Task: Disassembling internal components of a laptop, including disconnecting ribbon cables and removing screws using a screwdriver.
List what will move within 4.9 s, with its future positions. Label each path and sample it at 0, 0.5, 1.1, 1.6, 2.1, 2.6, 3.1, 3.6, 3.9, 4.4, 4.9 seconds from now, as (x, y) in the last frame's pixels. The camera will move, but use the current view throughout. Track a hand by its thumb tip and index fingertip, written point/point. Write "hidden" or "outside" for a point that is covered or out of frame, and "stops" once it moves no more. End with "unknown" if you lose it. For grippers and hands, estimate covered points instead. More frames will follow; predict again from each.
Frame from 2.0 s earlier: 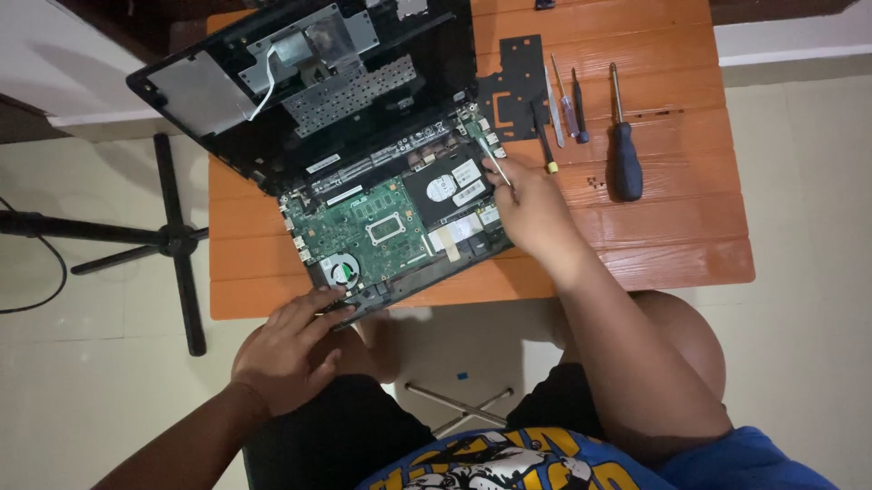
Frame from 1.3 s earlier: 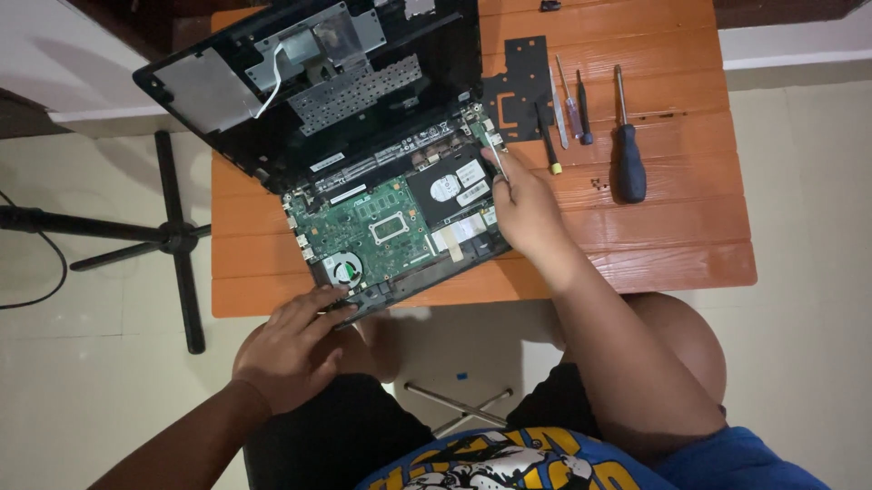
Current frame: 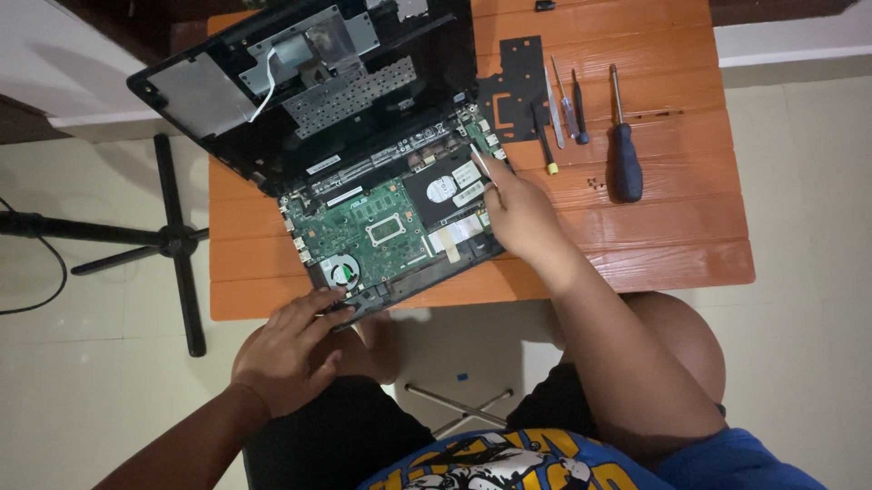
small screwdriver with clear purple handle: (486, 171) (511, 161) (578, 105) (541, 176) (537, 172) (546, 176) stops
black screwdriver with yellow cap: (544, 137) (544, 137) (544, 137) (544, 137) (544, 137) (544, 137) (544, 137) (545, 140) (578, 89) (701, 109) (623, 145)
right hand: (496, 189)/(475, 153) (504, 173)/(489, 148) (584, 124)/(580, 140) (541, 188)/(548, 195) (542, 184)/(553, 193) (645, 144)/(643, 145) (544, 168)/(529, 163) (554, 146)/(543, 147) (614, 110)/(609, 103) (732, 71)/(705, 90) (623, 156)/(615, 170)

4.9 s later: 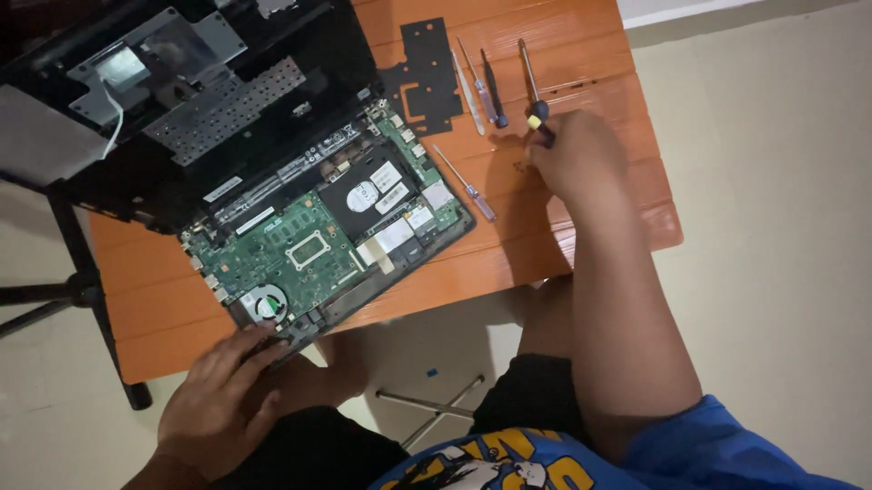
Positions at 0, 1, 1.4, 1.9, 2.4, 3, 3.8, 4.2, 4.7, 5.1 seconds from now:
black screwdriver with yellow cap: (542, 129) (531, 139) (528, 134) (520, 145) (513, 148) (464, 174) (448, 179) (433, 178) (441, 167) (443, 175)
left hand: (278, 393)/(281, 341) (280, 398)/(283, 342) (281, 398)/(283, 342) (280, 398)/(283, 343) (280, 397)/(282, 343) (254, 332)/(186, 294) (258, 276)/(212, 264) (321, 214)/(278, 186) (404, 195)/(403, 181) (406, 190)/(404, 185)
right hand: (544, 141)/(540, 155) (527, 155)/(530, 147) (530, 145)/(530, 145) (526, 153)/(521, 159) (518, 156)/(511, 148) (452, 182)/(466, 191) (446, 188)/(444, 180) (409, 191)/(416, 191) (418, 183)/(423, 187) (426, 188)/(432, 198)

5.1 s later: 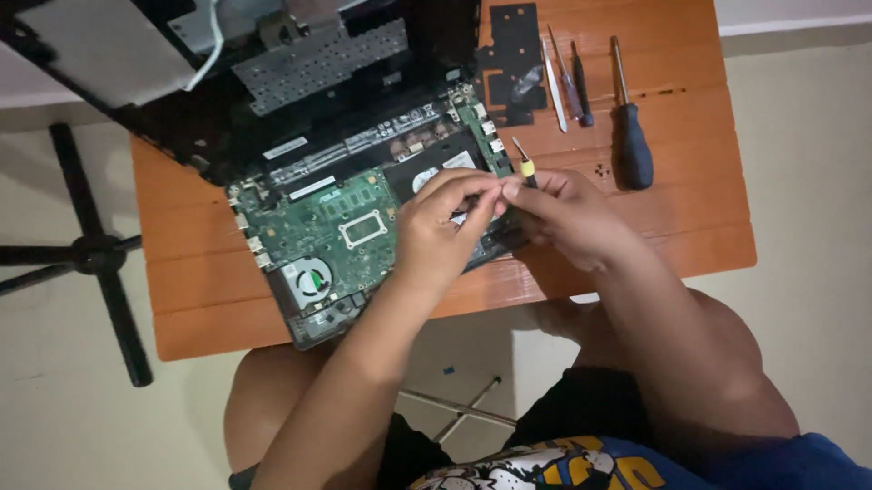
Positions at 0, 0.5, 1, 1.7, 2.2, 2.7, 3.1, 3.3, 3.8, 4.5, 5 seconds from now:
black screwdriver with yellow cap: (530, 178) (551, 185) (543, 195) (543, 184) (539, 188) (533, 201) (531, 210) (535, 205) (538, 198) (521, 202) (520, 203)
left hand: (492, 187)/(494, 182) (506, 209)/(509, 206) (519, 218)/(512, 224) (512, 208)/(503, 185) (508, 206)/(501, 186) (492, 202)/(493, 194) (489, 206)/(499, 200) (497, 204)/(507, 199) (502, 243)/(494, 194) stops
right hand: (506, 188)/(508, 200) (513, 205)/(515, 195) (517, 221)/(526, 222) (523, 201)/(525, 200) (512, 205)/(518, 203) (502, 199)/(498, 189) (502, 200)/(496, 202) (514, 193)/(505, 199) (530, 216)/(534, 199) (519, 214)/(527, 207) (520, 217)/(526, 209)

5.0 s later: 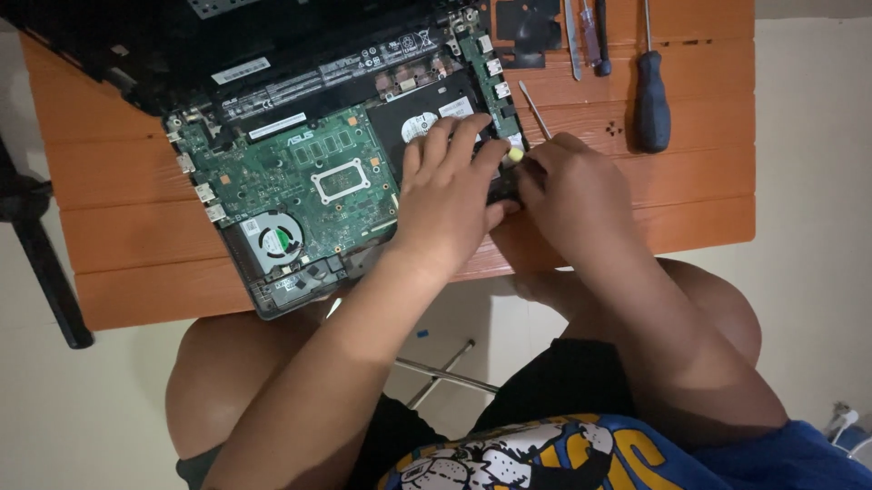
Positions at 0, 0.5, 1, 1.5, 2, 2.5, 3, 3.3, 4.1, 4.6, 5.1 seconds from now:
black screwdriver with yellow cap: (526, 162) (576, 142) (567, 162) (554, 170) (552, 165) (570, 139) (607, 104) (586, 118) (582, 119) (575, 139) (557, 160)
left hand: (500, 210)/(501, 151) (514, 211)/(507, 155) (519, 211)/(505, 179) (523, 208)/(516, 178) (524, 207)/(518, 175) (526, 208)/(518, 176) (527, 212)/(518, 180) (526, 213)/(519, 181) (524, 211)/(517, 180) (519, 158)/(517, 138) (568, 171)/(573, 138)
right hand: (525, 177)/(532, 169) (549, 148)/(588, 176) (548, 171)/(544, 181) (546, 180)/(534, 179) (535, 172)/(546, 185) (546, 143)/(534, 143) (602, 93)/(586, 119) (584, 110)/(573, 134) (571, 121)/(560, 132) (552, 152)/(545, 150) (554, 161)/(557, 170)

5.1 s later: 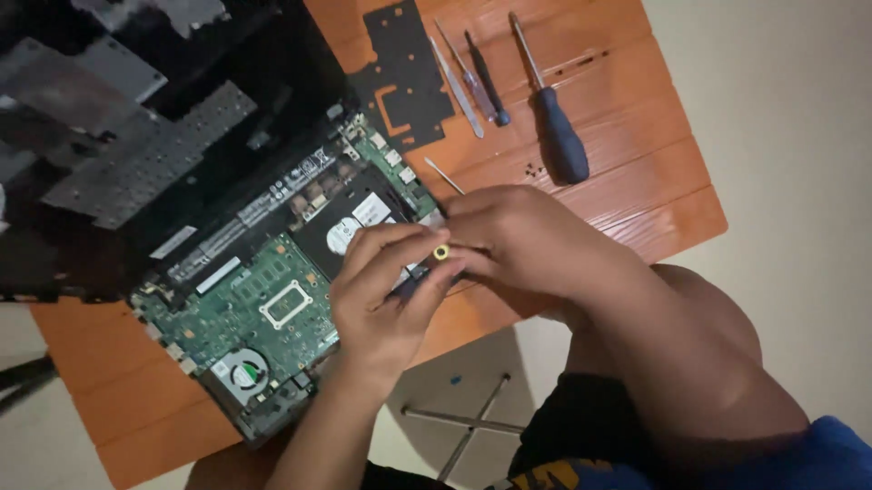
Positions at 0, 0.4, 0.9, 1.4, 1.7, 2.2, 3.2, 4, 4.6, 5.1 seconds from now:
black screwdriver with yellow cap: (441, 253) (449, 253) (448, 251) (454, 251) (449, 249) (449, 248) (449, 249) (444, 246) (452, 232) (505, 154)
left hand: (457, 259)/(444, 235) (465, 257)/(457, 236) (458, 256)/(448, 240) (458, 256)/(454, 241) (457, 254)/(451, 236) (457, 253)/(451, 235) (457, 256)/(451, 237) (453, 251)/(446, 235) (400, 261)/(360, 201) (371, 277)/(342, 246)
right hand: (434, 259)/(453, 255) (463, 265)/(444, 259) (453, 261)/(452, 254) (448, 259)/(452, 240) (446, 260)/(470, 248) (449, 258)/(450, 256) (449, 261)/(458, 255) (444, 257)/(462, 247) (435, 256)/(451, 245) (490, 156)/(491, 157)

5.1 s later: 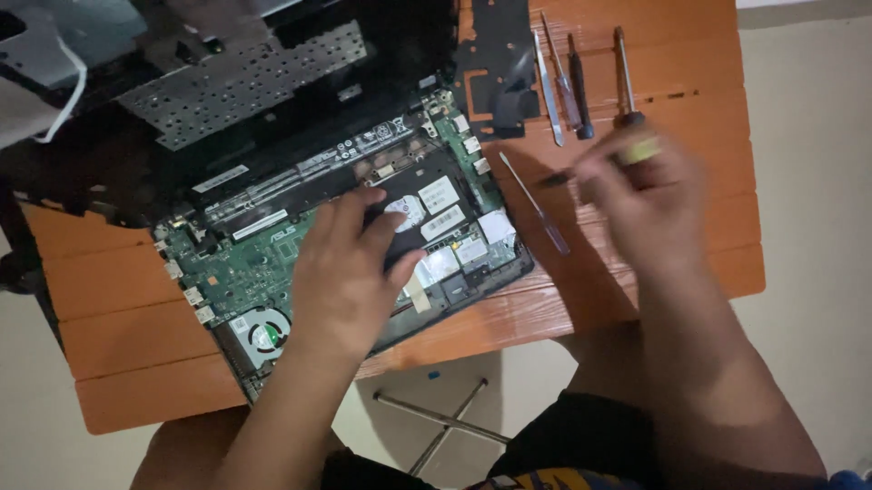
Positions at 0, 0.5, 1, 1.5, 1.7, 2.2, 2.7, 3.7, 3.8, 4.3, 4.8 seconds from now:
small screwdriver with clear purple handle: (535, 204) (535, 204) (535, 204) (535, 204) (503, 185) (580, 170) (651, 132) (622, 154) (620, 153) (599, 142) (546, 209)
black screwdriver with yellow cap: (599, 165) (546, 157) (519, 150) (523, 159) (525, 163) (529, 175) stops
black hard drive cover flap with white labels: (422, 208) (416, 205) (406, 201) (389, 191) stops
left hand: (416, 257)/(396, 219) (415, 249)/(400, 232) (398, 242)/(397, 224) (373, 226)/(378, 183) (369, 225)/(372, 169) (368, 226)/(379, 197) stops
right hand: (578, 163)/(584, 165) (546, 162)/(547, 168) (521, 188)/(535, 190) (503, 198)/(512, 199) (504, 194)/(523, 199) (594, 155)/(576, 138) (629, 150)/(623, 117) (636, 143)/(599, 180) (636, 139)/(593, 174) (592, 146)/(580, 160) (549, 170)/(536, 212)

